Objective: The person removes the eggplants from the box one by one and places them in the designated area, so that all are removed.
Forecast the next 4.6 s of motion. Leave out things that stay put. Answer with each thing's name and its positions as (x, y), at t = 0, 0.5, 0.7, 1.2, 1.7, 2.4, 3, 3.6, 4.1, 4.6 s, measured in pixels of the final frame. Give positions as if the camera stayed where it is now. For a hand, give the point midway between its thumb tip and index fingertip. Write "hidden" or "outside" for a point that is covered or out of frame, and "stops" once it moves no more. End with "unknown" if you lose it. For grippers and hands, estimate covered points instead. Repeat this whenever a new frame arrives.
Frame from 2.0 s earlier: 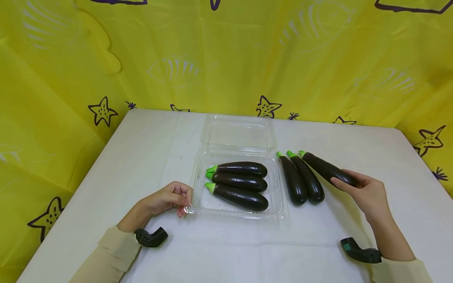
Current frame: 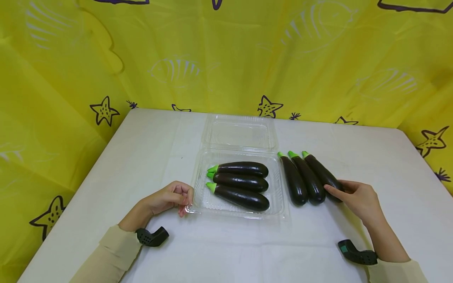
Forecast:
dark purple eggplant with green stem: (239, 197) (239, 197) (239, 197) (239, 197) (239, 197) (239, 197) (237, 196) (235, 199) (236, 197) (251, 176)
right hand: (336, 185) (340, 180) (335, 174) (303, 176) (279, 187) (256, 193) (251, 196) (249, 201) (251, 199) (268, 183)

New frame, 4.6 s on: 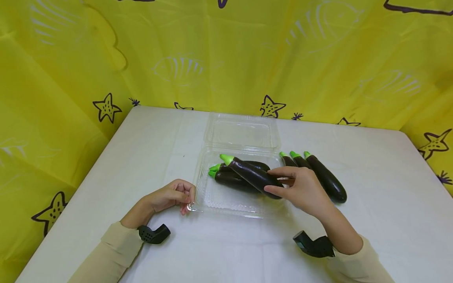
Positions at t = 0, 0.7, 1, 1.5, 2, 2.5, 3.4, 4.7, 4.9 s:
dark purple eggplant with green stem: (253, 175) (285, 162) (296, 160) (316, 159) (333, 160) (345, 164) (347, 172) (342, 177) (342, 177)
right hand: (270, 183) (302, 170) (315, 168) (337, 168) (352, 170) (363, 173) (362, 178) (356, 182) (357, 182)

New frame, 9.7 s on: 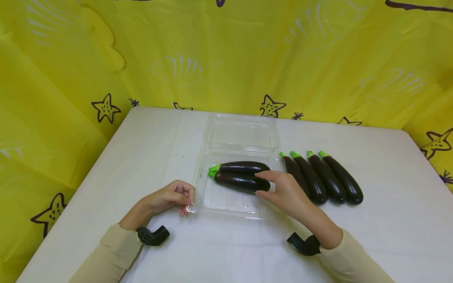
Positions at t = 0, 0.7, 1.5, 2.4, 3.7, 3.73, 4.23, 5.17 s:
dark purple eggplant with green stem: (240, 182) (239, 182) (252, 171) (303, 162) (354, 162) (355, 163) (363, 170) (358, 176)
right hand: (260, 185) (256, 187) (272, 181) (323, 175) (372, 174) (373, 174) (381, 180) (375, 186)

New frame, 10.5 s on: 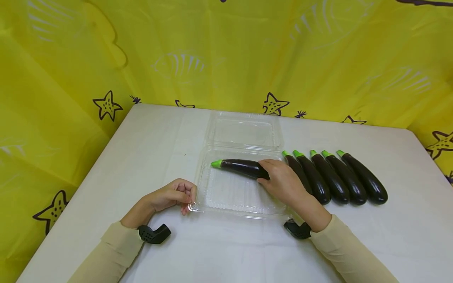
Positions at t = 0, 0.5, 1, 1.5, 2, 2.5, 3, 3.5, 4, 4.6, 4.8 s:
dark purple eggplant with green stem: (243, 167) (256, 159) (290, 148) (319, 145) (341, 144) (362, 150) (384, 155) (384, 161) (381, 169) (378, 173) (378, 173)
right hand: (262, 172) (277, 168) (310, 159) (338, 158) (362, 160) (380, 166) (401, 171) (404, 177) (401, 183) (400, 187) (398, 187)

